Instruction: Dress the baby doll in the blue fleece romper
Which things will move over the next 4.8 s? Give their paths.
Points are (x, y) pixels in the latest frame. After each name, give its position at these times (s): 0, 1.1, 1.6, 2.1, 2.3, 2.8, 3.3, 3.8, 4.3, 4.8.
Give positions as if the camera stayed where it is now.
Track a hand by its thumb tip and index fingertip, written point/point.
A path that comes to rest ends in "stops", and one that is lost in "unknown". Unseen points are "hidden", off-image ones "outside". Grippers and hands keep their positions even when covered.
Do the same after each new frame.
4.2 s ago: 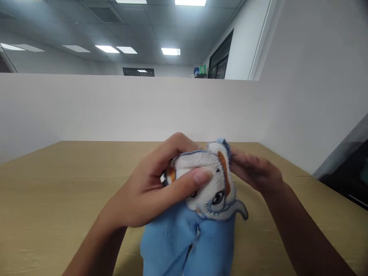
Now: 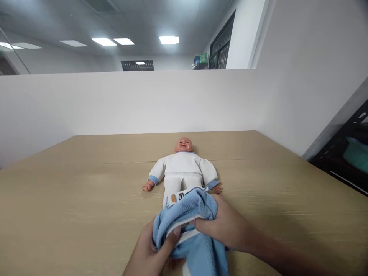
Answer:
blue fleece romper: (191, 228) (187, 203) (183, 226) (181, 219) (181, 212) (178, 201) (182, 208) (186, 211) stops
left hand: (178, 223)/(178, 218) (175, 197)/(173, 198) (169, 224)/(170, 218) (166, 220)/(166, 211) (166, 211)/(162, 201) (161, 193)/(161, 186) (157, 199)/(159, 186) (192, 193)/(191, 182) (194, 195)/(189, 193) (188, 198)/(192, 193)
right hand: (193, 224)/(187, 219) (186, 189)/(190, 192) (181, 215)/(175, 209) (184, 219)/(179, 210) (185, 211)/(178, 205) (186, 215)/(177, 187) (198, 197)/(199, 195) (200, 193)/(194, 188) (201, 199)/(193, 199) (203, 199)/(190, 195)

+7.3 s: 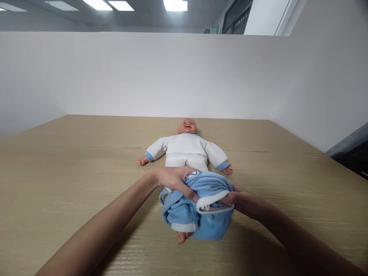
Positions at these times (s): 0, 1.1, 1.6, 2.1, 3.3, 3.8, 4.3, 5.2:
blue fleece romper: (198, 205) (198, 224) (204, 229) (199, 230) (195, 209) (194, 206) (192, 203) (190, 201)
left hand: (196, 209)/(213, 193) (203, 223)/(203, 192) (204, 223)/(204, 191) (199, 231)/(208, 198) (193, 208)/(201, 199) (179, 211)/(182, 187) (166, 201)/(168, 195) (172, 178)/(177, 170)
right hand: (218, 201)/(205, 188) (215, 228)/(212, 213) (220, 232)/(218, 223) (220, 238)/(215, 219) (222, 214)/(214, 195) (216, 194)/(216, 191) (212, 179)/(207, 181) (216, 180)/(212, 180)

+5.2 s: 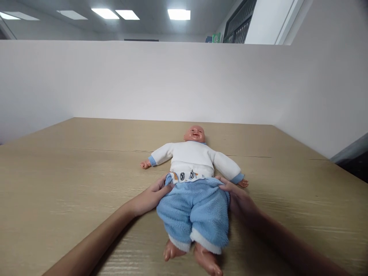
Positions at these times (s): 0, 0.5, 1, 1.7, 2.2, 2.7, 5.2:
blue fleece romper: (194, 205) (193, 192) (194, 189) (194, 190) (193, 193) (190, 190) (189, 188)
left hand: (177, 182)/(181, 174) (176, 162)/(179, 157) (177, 158)/(176, 164) (174, 157)/(179, 156) (170, 169)/(176, 165) unknown
right hand: (220, 186)/(216, 185) (212, 172)/(213, 174) (213, 168)/(214, 169) (216, 158)/(210, 160) (216, 169)/(212, 170) (216, 164)/(209, 161) (214, 163)/(210, 158)

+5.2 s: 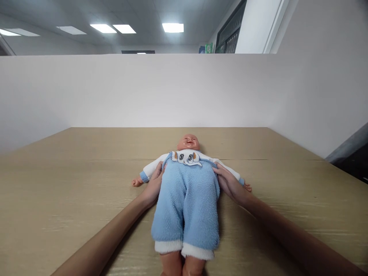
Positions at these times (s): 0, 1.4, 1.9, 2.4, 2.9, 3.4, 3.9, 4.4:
baby doll in white outfit: (187, 176) (189, 175) (189, 176) (191, 179) (191, 179) (191, 179) (195, 182) (194, 181)
left hand: (169, 165)/(168, 159) (171, 168)/(172, 163) (169, 167)/(174, 165) (168, 167)/(168, 173) (164, 164)/(166, 168) (165, 165)/(166, 166) (165, 168)/(168, 166) (164, 172)/(167, 165)

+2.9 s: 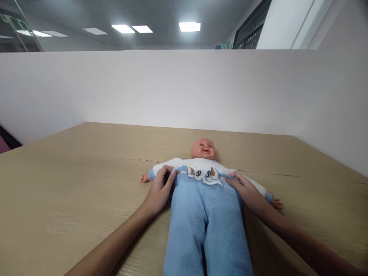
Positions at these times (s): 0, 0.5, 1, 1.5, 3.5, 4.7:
blue fleece romper: (207, 216) (207, 213) (208, 212) (208, 214) (208, 212) (209, 208)
left hand: (176, 171)/(178, 176) (177, 173)/(178, 173) (178, 176)/(180, 174) (176, 181)/(180, 174) (187, 160)/(183, 159) (189, 160)/(186, 161)
right hand: (227, 177)/(229, 182) (188, 150)/(188, 152) (171, 169)/(167, 168) (191, 159)/(180, 154) (194, 164)/(194, 164) (195, 160)/(198, 162)

